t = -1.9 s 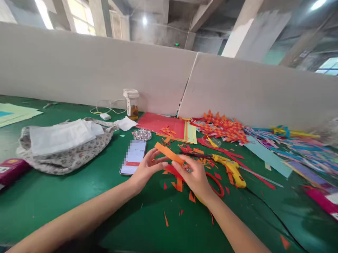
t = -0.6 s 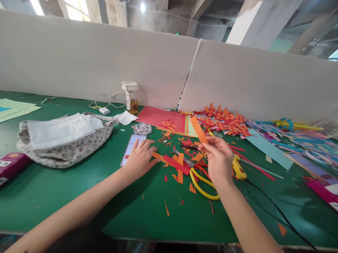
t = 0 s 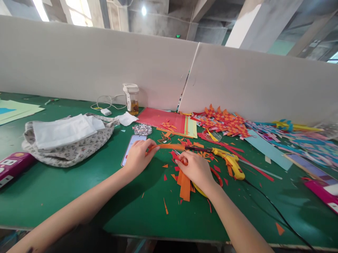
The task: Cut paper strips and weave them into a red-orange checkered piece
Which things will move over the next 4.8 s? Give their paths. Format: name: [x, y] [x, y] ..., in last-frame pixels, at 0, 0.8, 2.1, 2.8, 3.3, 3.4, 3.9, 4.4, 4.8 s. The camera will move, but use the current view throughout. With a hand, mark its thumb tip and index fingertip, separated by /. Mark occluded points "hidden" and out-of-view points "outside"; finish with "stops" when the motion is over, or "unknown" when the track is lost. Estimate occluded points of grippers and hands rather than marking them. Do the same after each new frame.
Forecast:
folded orange paper strip: [170, 147] [179, 154] [176, 156] [180, 164] [183, 165] [184, 162] [181, 150] [179, 156] [178, 163]
left hand: [158, 148]/[156, 149] [171, 163]/[172, 164] [168, 160]/[170, 164] [172, 167]/[172, 171] [176, 171]/[176, 175] [178, 169]/[176, 173] [169, 150]/[167, 147] [174, 155]/[172, 150] [178, 164]/[176, 158]
right hand: [178, 159]/[182, 162] [181, 157]/[173, 150] [172, 161]/[171, 156] unknown

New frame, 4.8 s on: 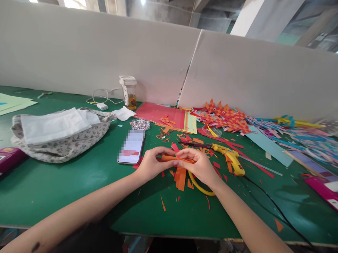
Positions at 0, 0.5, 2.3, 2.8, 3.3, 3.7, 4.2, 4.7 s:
folded orange paper strip: [177, 160] [177, 152] [165, 152] [171, 156] [170, 151] [162, 150] stops
scissors with yellow and red handles: [196, 175] [196, 175] [196, 168] [198, 140] [202, 154] [191, 160] stops
left hand: [177, 160]/[174, 154] [155, 139]/[161, 150] [169, 148]/[165, 152] [175, 155]/[173, 158] [172, 151]/[171, 150] [169, 153]/[167, 152] [168, 155]/[168, 153] [168, 157]/[170, 154]
right hand: [177, 161]/[178, 156] [182, 156]/[182, 151] [206, 176]/[200, 159] [201, 152]/[196, 135] [191, 156]/[194, 137] [187, 165]/[187, 140] [186, 168]/[186, 144] [186, 169]/[186, 146]

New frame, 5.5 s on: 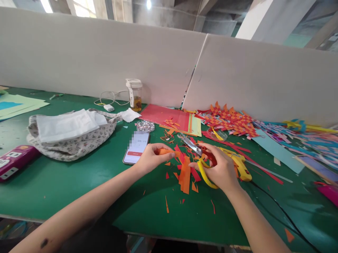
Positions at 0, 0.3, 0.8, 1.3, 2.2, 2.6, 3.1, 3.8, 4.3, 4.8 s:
folded orange paper strip: [168, 153] [169, 165] [162, 180] [170, 180] [178, 151] [174, 154] [176, 154] [183, 156] [183, 157] [183, 161]
scissors with yellow and red handles: [200, 156] [194, 157] [194, 166] stops
left hand: [175, 153]/[172, 154] [171, 146]/[173, 143] [171, 146]/[174, 147] [168, 144]/[172, 140] [182, 158]/[178, 149] [177, 154]/[174, 149] [173, 149]/[174, 151] [179, 156]/[179, 149] [179, 157]/[179, 150] [176, 149]/[176, 151]
right hand: [195, 161]/[199, 145] [195, 161]/[200, 143] [197, 165]/[197, 164] [181, 173]/[170, 167] [184, 165]/[182, 172] [181, 167]/[184, 173] [183, 163]/[187, 158] [185, 161]/[185, 164] [185, 161]/[185, 164] [184, 163]/[184, 167]

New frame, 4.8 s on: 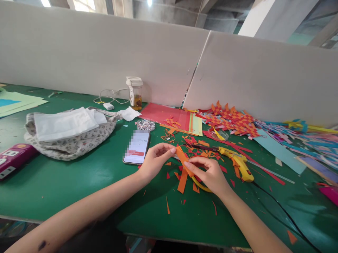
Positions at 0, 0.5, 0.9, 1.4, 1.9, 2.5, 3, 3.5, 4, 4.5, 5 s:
folded orange paper strip: [185, 161] [188, 173] [190, 175] [190, 173] [188, 171] [188, 174] [189, 177] [182, 156] stops
left hand: [177, 149]/[177, 151] [184, 160]/[180, 163] [185, 162]/[180, 165] [183, 161]/[183, 165] [180, 156]/[181, 160] [179, 156]/[182, 160] [182, 161]/[183, 162] [173, 148]/[173, 148] [167, 143]/[171, 149] [176, 153]/[174, 151] [176, 154]/[174, 150]
right hand: [185, 163]/[186, 167] [185, 164]/[183, 165] [187, 163]/[185, 163] [187, 163]/[186, 164] [186, 162]/[184, 164] [184, 163]/[184, 165] [184, 164]/[184, 166] [188, 159]/[190, 153] stops

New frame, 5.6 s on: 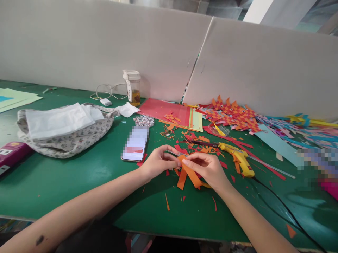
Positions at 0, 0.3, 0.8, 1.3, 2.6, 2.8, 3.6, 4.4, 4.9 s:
folded orange paper strip: [191, 172] [195, 168] [192, 171] [192, 175] [182, 147] [182, 145] [178, 150] [165, 139] [166, 140]
left hand: [184, 163]/[178, 154] [181, 159]/[174, 153] [183, 162]/[183, 158] [183, 159]/[183, 159] [165, 137]/[164, 135] [174, 145]/[168, 138] [175, 145]/[173, 149] [167, 140]/[162, 143] [167, 140]/[162, 143]
right hand: [185, 161]/[185, 162] [189, 156]/[190, 157] [186, 160]/[186, 161] [184, 162]/[184, 163] [192, 155]/[193, 153] [193, 153]/[193, 151] [188, 157]/[190, 155] [196, 163]/[196, 158] [201, 167]/[200, 161]

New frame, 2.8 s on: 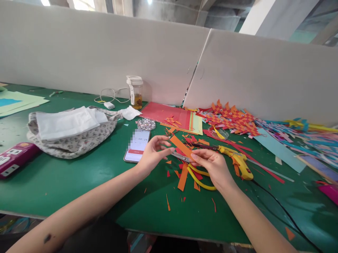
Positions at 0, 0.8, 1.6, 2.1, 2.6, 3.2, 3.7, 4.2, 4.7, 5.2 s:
folded orange paper strip: [182, 148] [179, 152] [166, 142] [167, 142] [166, 143] [183, 165] [185, 168] [178, 151] stops
scissors with yellow and red handles: [194, 167] [194, 167] [193, 166] [193, 166] [194, 164] [202, 151] [197, 156] [194, 159] [189, 160] [189, 160]
left hand: [175, 148]/[169, 140] [175, 147]/[174, 151] [168, 143]/[163, 145] [168, 142]/[164, 145] [167, 142]/[163, 145] [186, 165]/[181, 164] [185, 163]/[181, 163] [174, 146]/[169, 150] [173, 146]/[169, 146] [174, 147]/[170, 146]
right hand: [192, 155]/[192, 153] [188, 159]/[189, 157] [196, 165]/[196, 160] [200, 170]/[200, 164] [197, 168]/[200, 163] [190, 157]/[196, 143] [185, 165]/[191, 147] [186, 164]/[192, 143] [185, 166]/[187, 145] [184, 166]/[187, 146]

